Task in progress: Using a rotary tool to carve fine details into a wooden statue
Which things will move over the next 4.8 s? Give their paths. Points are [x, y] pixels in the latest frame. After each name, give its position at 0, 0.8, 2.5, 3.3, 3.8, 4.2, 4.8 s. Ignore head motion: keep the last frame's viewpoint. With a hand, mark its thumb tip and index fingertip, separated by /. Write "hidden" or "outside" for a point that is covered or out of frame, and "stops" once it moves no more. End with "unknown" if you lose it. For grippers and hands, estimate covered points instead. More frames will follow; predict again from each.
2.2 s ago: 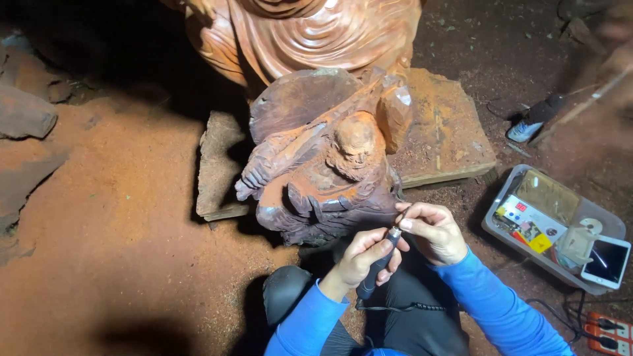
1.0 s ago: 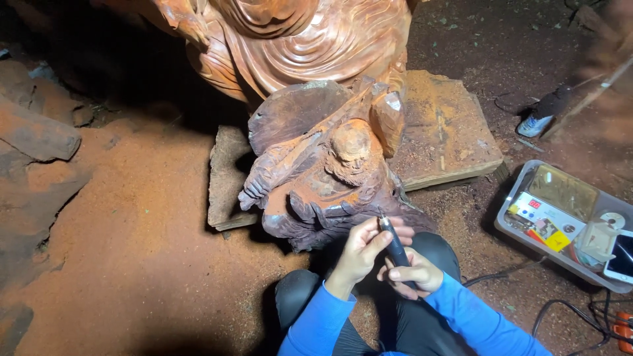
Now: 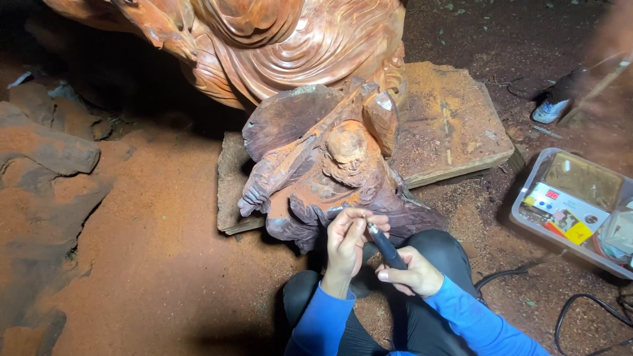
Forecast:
black handheld rotary carving tool: [392, 257] [395, 258] [337, 246] [337, 245] [379, 236] [399, 232] [376, 222]
left hand: [364, 219]/[369, 218] [383, 242]/[402, 225] [324, 224]/[344, 224] [324, 220]/[344, 215] [358, 209]/[367, 208] [377, 198]/[389, 200] [351, 186]/[359, 187]
right hand: [377, 275]/[393, 284] [394, 285]/[393, 287] unknown

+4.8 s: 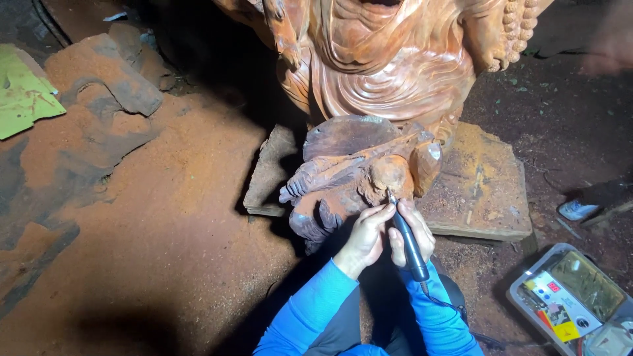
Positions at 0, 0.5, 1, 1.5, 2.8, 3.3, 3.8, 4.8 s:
black handheld rotary carving tool: [408, 240] [408, 240] [409, 240] [410, 240] [455, 232] [441, 218] [445, 217] [425, 231]
left hand: [398, 202]/[405, 206] [398, 204]/[403, 209] [401, 201]/[407, 207] [402, 203]/[407, 207] [427, 205]/[429, 206] [410, 195]/[412, 198] [416, 193]/[419, 199] [415, 194]/[419, 204]
right hand: [392, 229]/[400, 207] [392, 229]/[399, 209] [393, 230]/[400, 207] [393, 230]/[401, 206] [439, 217]/[434, 196] [426, 205]/[419, 188] [427, 203]/[420, 190] [409, 216]/[414, 196]

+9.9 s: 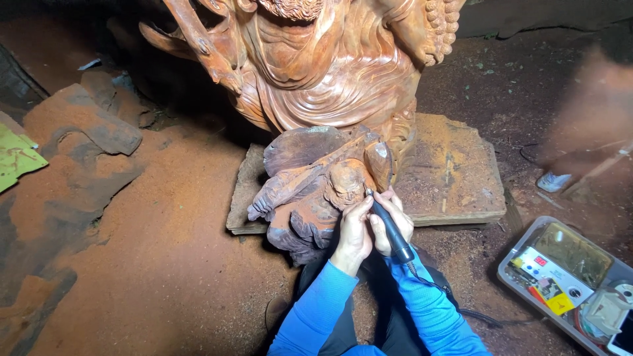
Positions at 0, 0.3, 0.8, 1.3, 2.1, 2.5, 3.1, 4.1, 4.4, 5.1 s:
black handheld rotary carving tool: [389, 227] [396, 228] [403, 226] [406, 226] [407, 227] [410, 227] [409, 229] [399, 227] stops
left hand: [379, 190]/[384, 199] [386, 191]/[390, 198] [389, 193]/[395, 195] [392, 191]/[397, 194] [396, 193]/[400, 197] [399, 194]/[402, 200] [398, 195]/[403, 200] [383, 199]/[386, 204] [394, 195]/[398, 200] [391, 193]/[394, 199]
right hand: [373, 216]/[375, 194] [377, 218]/[381, 195] [386, 215]/[386, 196] stops

